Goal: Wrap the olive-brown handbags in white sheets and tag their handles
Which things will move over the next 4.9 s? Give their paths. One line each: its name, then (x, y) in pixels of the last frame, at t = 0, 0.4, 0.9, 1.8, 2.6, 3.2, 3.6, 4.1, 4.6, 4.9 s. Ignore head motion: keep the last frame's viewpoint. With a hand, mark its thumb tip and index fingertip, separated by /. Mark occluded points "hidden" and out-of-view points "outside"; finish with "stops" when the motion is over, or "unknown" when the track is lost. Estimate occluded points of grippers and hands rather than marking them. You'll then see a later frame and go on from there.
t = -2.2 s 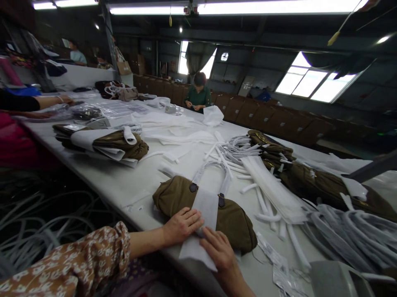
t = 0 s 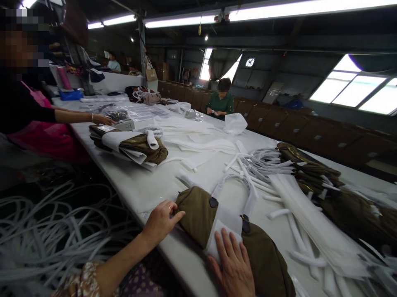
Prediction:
olive-brown handbag: (228, 237) (227, 236) (229, 239) (225, 241) (218, 236) (219, 236) (219, 238) (206, 235) stops
white wrapping sheet: (226, 231) (225, 231) (226, 235) (228, 238) (226, 244) (226, 243) (226, 239) (221, 244) stops
left hand: (181, 211)/(175, 212) (184, 215)/(175, 208) (186, 209)/(179, 212) (208, 260)/(218, 231) (219, 262)/(228, 252) (216, 265)/(227, 253) (217, 268)/(225, 253) (210, 264)/(217, 253) stops
right hand: (213, 255)/(216, 233) (213, 255)/(216, 234) (214, 257)/(216, 235) (213, 261)/(217, 237) outside/(287, 289) outside (230, 282)/(232, 255) outside outside outside

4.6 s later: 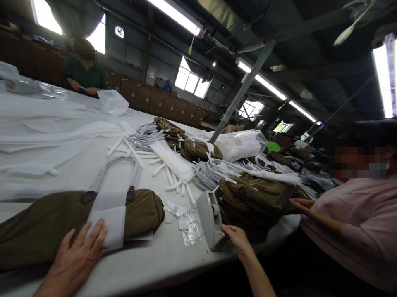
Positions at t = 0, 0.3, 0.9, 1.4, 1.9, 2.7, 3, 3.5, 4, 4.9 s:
olive-brown handbag: (90, 221) (90, 221) (90, 221) (100, 217) (100, 213) (100, 214) (89, 220) (90, 223) (91, 223) (95, 216)
piece of clear tape: hidden (221, 230) (225, 245) (185, 229) (98, 205) (102, 205) (102, 205) hidden hidden hidden
piece of clear tape: hidden hidden hidden hidden hidden hidden hidden (222, 225) (230, 242) (149, 210)
left hand: (100, 245)/(106, 229) (100, 245)/(106, 230) (99, 246)/(106, 230) (103, 239)/(113, 222) (103, 234)/(116, 219) (114, 239)/(118, 218) (108, 240)/(117, 225) (107, 242)/(115, 228) (106, 242)/(113, 228) (108, 239)/(120, 216)
right hand: (221, 224)/(220, 229) (224, 225)/(223, 227) (224, 245)/(224, 248) (183, 229)/(185, 229) (105, 201)/(102, 205) (132, 181)/(134, 182) (227, 208)/(225, 209) (224, 223)/(226, 233) (233, 242)/(231, 248) (150, 211)/(151, 216)

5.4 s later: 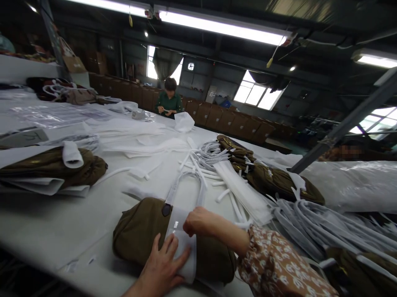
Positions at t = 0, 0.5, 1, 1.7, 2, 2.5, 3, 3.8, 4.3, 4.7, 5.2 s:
olive-brown handbag: (175, 241) (174, 237) (177, 241) (172, 194) (206, 204) (167, 260) (171, 276) (171, 276) (171, 276) (171, 276) (175, 252)
white wrapping sheet: (182, 242) (182, 239) (181, 241) (172, 199) (177, 196) (166, 253) (169, 281) (169, 281) (169, 281) (169, 281) (170, 254)
white barcode hang tag: (244, 263) (244, 263) (244, 263) (244, 263) (243, 265) (250, 266) (257, 277) outside outside outside (188, 273)
left hand: (175, 276)/(190, 248) (176, 275)/(190, 246) (139, 261)/(134, 260) (179, 184)/(157, 163) (189, 214)/(212, 197) (174, 287)/(197, 276) outside outside outside (199, 279)/(192, 291) (163, 204)/(157, 209)
right hand: (191, 232)/(189, 236) (181, 237)/(185, 230) (205, 222)/(210, 216) (202, 250)/(201, 238) (254, 287)/(248, 276) (275, 269)/(269, 269) (279, 268)/(272, 269) outside/(237, 285) unknown

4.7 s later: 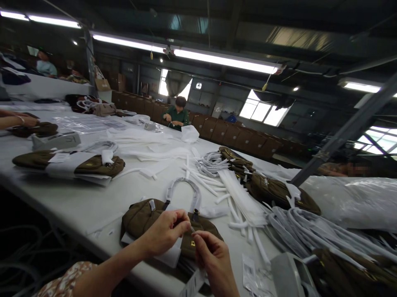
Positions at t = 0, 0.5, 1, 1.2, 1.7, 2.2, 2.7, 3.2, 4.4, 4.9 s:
olive-brown handbag: (172, 235) (175, 235) (173, 228) (172, 225) (168, 225) (166, 224) (163, 220) (164, 220) (167, 217) (167, 217)
white wrapping sheet: (172, 243) (172, 235) (171, 230) (171, 229) (168, 229) (167, 229) (165, 226) (167, 228) (172, 221) (172, 221)
white barcode hang tag: (194, 283) (183, 244) (181, 228) (180, 227) (177, 228) (171, 221) (168, 212) (169, 213) (164, 190) (167, 194)
left hand: (192, 225)/(187, 233) (169, 196)/(163, 199) unknown
right hand: (194, 235)/(189, 237) (182, 209)/(182, 216) (176, 200)/(175, 206) (177, 199)/(174, 205) (172, 200)/(170, 205) (169, 198)/(167, 203) (164, 190)/(163, 194) (166, 191)/(165, 195) (165, 188)/(163, 189) (170, 193)/(165, 192)

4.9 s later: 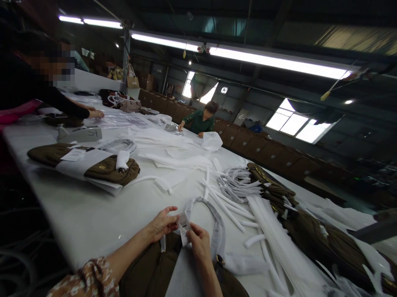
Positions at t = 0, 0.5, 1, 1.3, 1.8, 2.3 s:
olive-brown handbag: (179, 271) (179, 271) (179, 271) (179, 271) outside outside
white wrapping sheet: (185, 274) (185, 274) (185, 274) (185, 274) outside outside
white barcode hang tag: (184, 229) (183, 226) (177, 232) (163, 244) (153, 268) (153, 268)
left hand: (181, 215)/(176, 208) (183, 225)/(184, 200) (172, 226)/(171, 204) (156, 241)/(157, 227) (151, 251)/(146, 230) (164, 247)/(159, 232)
right hand: (187, 231)/(181, 225) (186, 229)/(180, 230) (208, 223)/(209, 219) (241, 266)/(241, 257) outside outside

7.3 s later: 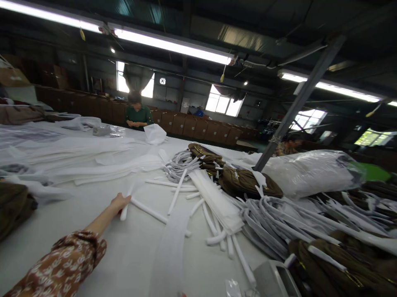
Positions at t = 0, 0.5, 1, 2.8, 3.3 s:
bunch of white foam tubes: (135, 204) (160, 218) (203, 242) stops
white wrapping sheet: (171, 252) (165, 264) (156, 282) (141, 243) (141, 243)

